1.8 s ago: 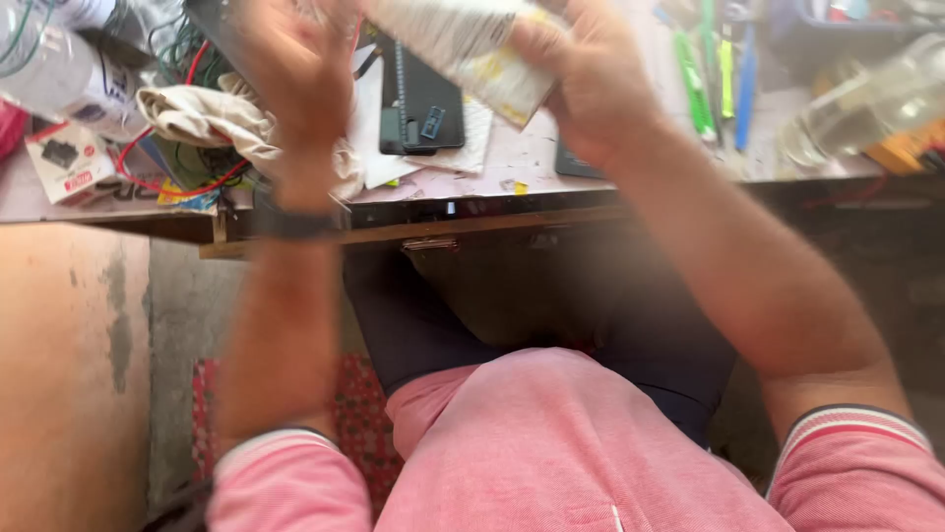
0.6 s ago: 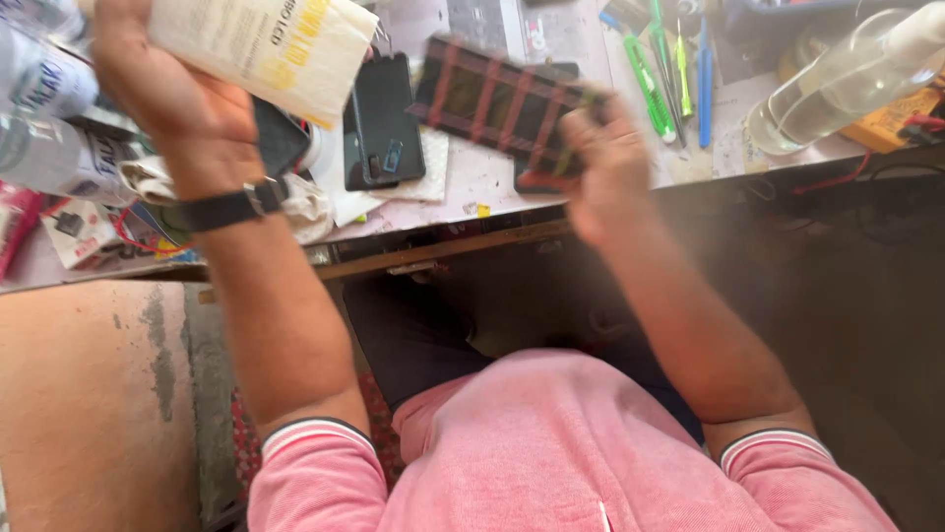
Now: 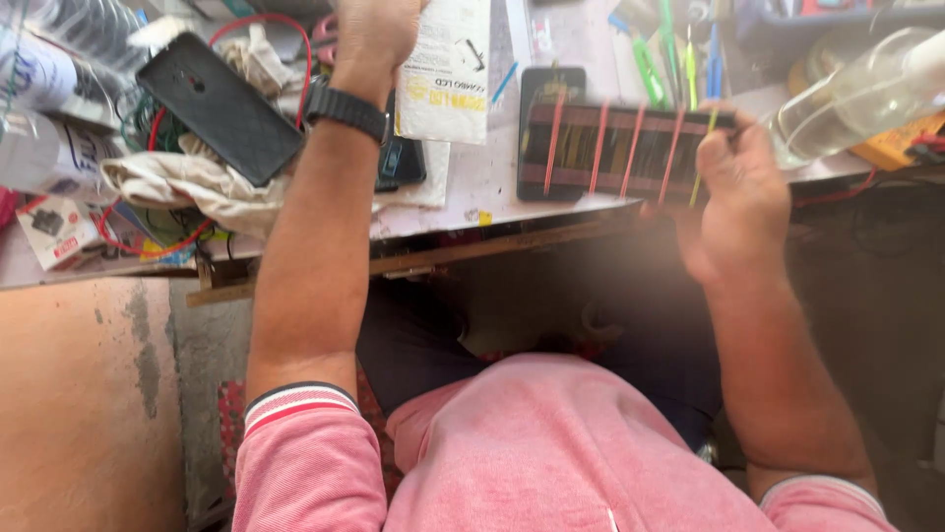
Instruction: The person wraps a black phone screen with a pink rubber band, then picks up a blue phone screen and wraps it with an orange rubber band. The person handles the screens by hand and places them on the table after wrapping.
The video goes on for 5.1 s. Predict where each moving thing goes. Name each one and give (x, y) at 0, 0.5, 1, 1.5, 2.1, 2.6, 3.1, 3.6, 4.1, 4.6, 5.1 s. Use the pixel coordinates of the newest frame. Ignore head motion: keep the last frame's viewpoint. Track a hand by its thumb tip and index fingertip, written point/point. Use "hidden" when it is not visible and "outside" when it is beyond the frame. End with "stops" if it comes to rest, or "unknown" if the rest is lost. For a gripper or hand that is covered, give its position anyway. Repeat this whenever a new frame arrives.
black phone with gold-printed screen film: (628, 152) (571, 215) (513, 203) (498, 163) (504, 163) (471, 123) (462, 126) (514, 124) (548, 152) (547, 169) (540, 248)
white LCD packaging sleeve: (446, 66) (491, 76) stops
yellow rubber band: (704, 155) (601, 156) (518, 139) hidden hidden (401, 80) (431, 69) (460, 59) (552, 87) (554, 108) (597, 138)
pink rubber band: (554, 145) (521, 269) (504, 273) (508, 217) (513, 221) (501, 183) (615, 184) (624, 162) stops
pink rubber band: (670, 157) (600, 200) (518, 171) (470, 112) (484, 113) (437, 94) (400, 84) (496, 78) (548, 119) (551, 140) (568, 228)
pink rubber band: (632, 152) (570, 224) (519, 205) (508, 140) (516, 143) (483, 105) (459, 95) (524, 107) (564, 156) (567, 178) (554, 262)
pink rubber band: (600, 148) (548, 245) (511, 235) (506, 174) (512, 176) (494, 136) (468, 129) (522, 141) (549, 186) (548, 205) (526, 273)
long pink rubber band: (620, 117) (586, 243) (541, 219) (523, 154) (525, 150) (500, 113) (491, 120) (539, 118) (575, 152) (564, 199) (559, 270)
long pink rubber band: (617, 182) (554, 205) (490, 212) (487, 181) (491, 183) (467, 152) (454, 161) (501, 154) (525, 142) (539, 150) (528, 236)
left hand: outside (519, 104)/(551, 117) (501, 178)/(554, 159) (481, 128)/(501, 103) (487, 137)/(512, 110) (460, 112)/(472, 80) (429, 100)/(467, 73) (495, 106)/(526, 69) (548, 152)/(581, 114) (555, 174)/(572, 142) (543, 239)/(583, 227)
right hand: (715, 135)/(709, 113) (628, 162)/(608, 144) (562, 137)/(576, 113) (535, 214)/(539, 205) (544, 216)/(547, 204) (550, 223)/(552, 217) (636, 174)/(646, 172) (630, 138)/(644, 133) (594, 111)/(600, 92) (580, 120)/(595, 113) (645, 86)/(654, 79)

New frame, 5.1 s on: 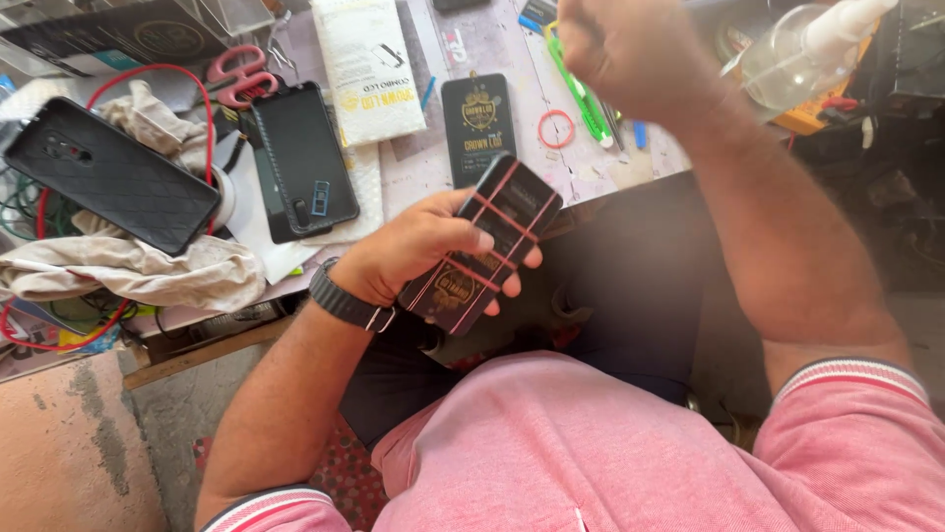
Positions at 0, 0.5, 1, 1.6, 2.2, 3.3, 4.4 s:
black phone with gold-printed screen film: (481, 244) (458, 194) (472, 202) (457, 237) (461, 199) (465, 235) (452, 228)
yellow rubber band: (514, 114) (556, 136) stops
pink rubber band: (506, 217) (465, 159) (471, 170) (487, 160) hidden hidden hidden
pink rubber band: (499, 256) (473, 198) (490, 208) (469, 237) (465, 201) (484, 195) hidden
pink rubber band: (472, 273) (456, 227) (479, 236) (450, 262) (459, 231) (470, 266) (457, 261)
long pink rubber band: (505, 263) (485, 201) (494, 247) (481, 246) (488, 206) (491, 249) (480, 236)
long pink rubber band: (467, 233) (434, 193) (462, 191) (431, 223) (435, 197) (445, 224) (436, 214)
left hand: (482, 235)/(522, 212) (453, 184)/(489, 160) (481, 210)/(495, 169) (450, 230)/(496, 191) (434, 154)/(495, 150) (462, 246)/(501, 190) (450, 238)/(488, 190)
right hand: (558, 49)/(566, 39) (547, 99)/(557, 90) (499, 178)/(508, 170) (531, 148)/(540, 138) (563, 89)/(569, 91) (537, 193)/(542, 180) unknown

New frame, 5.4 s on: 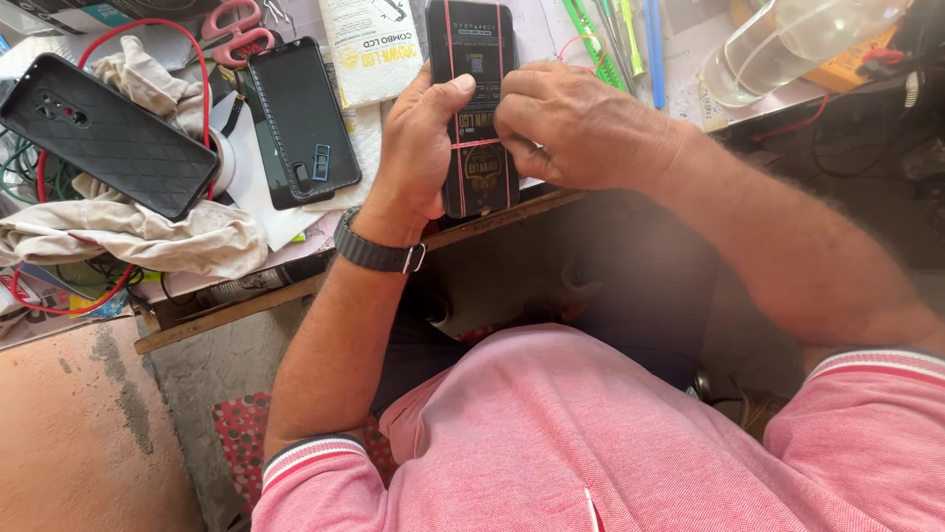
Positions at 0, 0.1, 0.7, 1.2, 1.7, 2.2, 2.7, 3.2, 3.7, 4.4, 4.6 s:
black phone with gold-printed screen film: (475, 109) (481, 109) (428, 83) (381, 54) (424, 45) (443, 46) (498, 48) (518, 68) (443, 17) (465, 91) (464, 104)
pink rubber band: (475, 143) (477, 145) (482, 149) (569, 89) hidden hidden hidden hidden hidden hidden hidden
long pink rubber band: (501, 81) (508, 66) (459, 68) (411, 39) (460, 36) (475, 32) (532, 7) outside (569, 52) hidden hidden
long pink rubber band: (455, 109) (459, 109) (416, 104) (367, 81) (405, 62) (430, 62) (478, 55) (501, 64) (433, 44) (498, 104) (492, 110)
left hand: (463, 81)/(483, 49) (463, 83)/(483, 50) (396, 59)/(416, 14) (329, 13)/outside (383, 9)/outside (406, 14)/outside (476, 5)/outside (512, 13)/(544, 21) outside (447, 85)/(513, 69) (439, 87)/(503, 86)
right hand: (511, 149)/(517, 134) (516, 147)/(521, 133) (544, 150)/(541, 139) (580, 90)/(589, 76) (543, 92)/(550, 72) (537, 110)/(533, 79) (563, 66)/(556, 56) outside (563, 3)/(556, 5) (499, 22)/outside (525, 64)/outside

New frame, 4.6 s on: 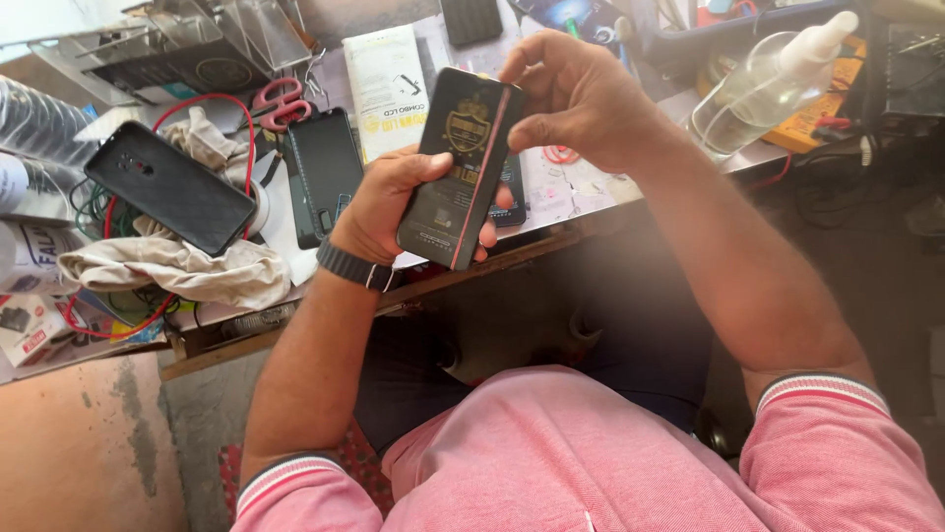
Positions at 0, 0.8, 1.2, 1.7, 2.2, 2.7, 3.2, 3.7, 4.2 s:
black phone with gold-printed screen film: (459, 168) (507, 46) (504, 48) (484, 63) (481, 69) (465, 88) (425, 112) (353, 122) (365, 138)
black quilted phone case: (171, 186) (171, 186) (171, 186) (171, 186) (171, 186) (181, 199) (99, 163) (302, 171) (342, 159)
long pink rubber band: (481, 174) (573, 65) (557, 78) (538, 94) stops
left hand: (438, 155)/(494, 155) (513, 40)/(534, 43) (510, 45)/(522, 52) (460, 32)/(479, 31) (443, 56)/(444, 47) (165, 184)/(124, 186) (47, 153)/(27, 157) (288, 151)/(301, 139) (324, 150)/(338, 131)
right hand: (512, 138)/(507, 80) (547, 57)/(554, 48) (551, 92)/(547, 88) (549, 80)/(548, 71) (480, 36)/(464, 35) (480, 88)/(455, 72) (443, 107)/(416, 92) (370, 130)/(369, 114) (385, 152)/(381, 91)

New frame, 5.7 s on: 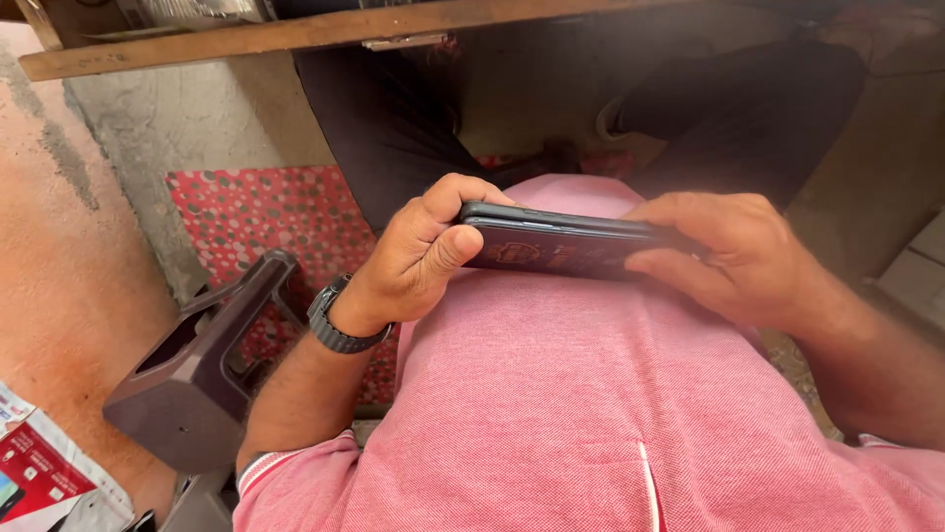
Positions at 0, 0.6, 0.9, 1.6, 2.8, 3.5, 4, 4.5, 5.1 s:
black phone with gold-printed screen film: (576, 248) (573, 244) (578, 242) (556, 240) (622, 148) (673, 154) outside outside outside
black quilted phone case: (576, 222) (572, 229) (577, 222) (561, 219) (607, 159) (658, 162) outside outside outside
left hand: (483, 239)/(509, 206) (479, 240)/(509, 208) (486, 219)/(507, 197) (470, 214)/(484, 198) (483, 18)/outside outside unknown
right hand: (635, 267)/(632, 218) (643, 276)/(638, 224) (647, 273)/(638, 218) (636, 272)/(638, 219) (669, 190)/(616, 117) (704, 200)/(671, 111) outside outside (724, 8)/outside

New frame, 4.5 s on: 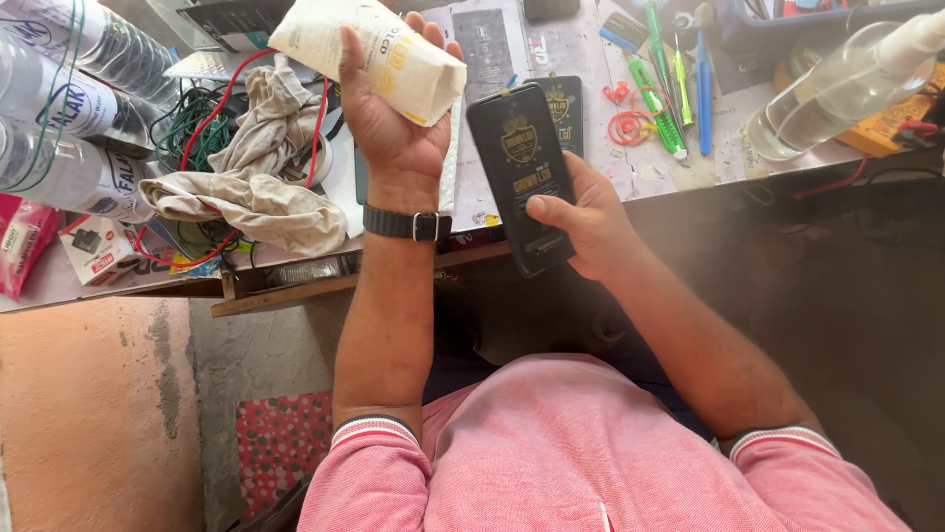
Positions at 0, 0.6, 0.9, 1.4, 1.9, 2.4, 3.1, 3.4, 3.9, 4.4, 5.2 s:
black phone with gold-printed screen film: (526, 177) (527, 191) (544, 226) (522, 238) hidden hidden hidden hidden hidden hidden hidden
white LCD packaging sleeve: (372, 53) (429, 71) (456, 105) (448, 124) (483, 141) (535, 182) (513, 219) (449, 230) (360, 253) hidden hidden
black quilted phone case: (517, 180) (521, 197) (538, 230) (516, 242) hidden hidden hidden hidden hidden hidden hidden
wooden drawer: (443, 262) (443, 262) (443, 262) (443, 262) (443, 262) (443, 262) (394, 235) (376, 260) (392, 252) (426, 212) (426, 212)
left hand: (345, 44)/(387, 16) (441, 91)/(478, 39) (404, 106)/(459, 36) (365, 74)/(413, 38) (431, 113)/(457, 47) (491, 243)/(496, 244) (404, 256)/(416, 258) (425, 290)/(443, 291) (408, 289)/(426, 281) (547, 347)/(540, 354) (532, 308)/(535, 313)
right hand: (536, 204)/(525, 162) (538, 212)/(523, 166) (536, 224)/(524, 190) (560, 315)/(536, 161) (529, 231)/(566, 127) (586, 205)/(580, 173) (558, 241)/(553, 219) (511, 226)/(492, 218) (424, 268)/(425, 261) (549, 194)/(563, 185) (634, 115)/(638, 109)

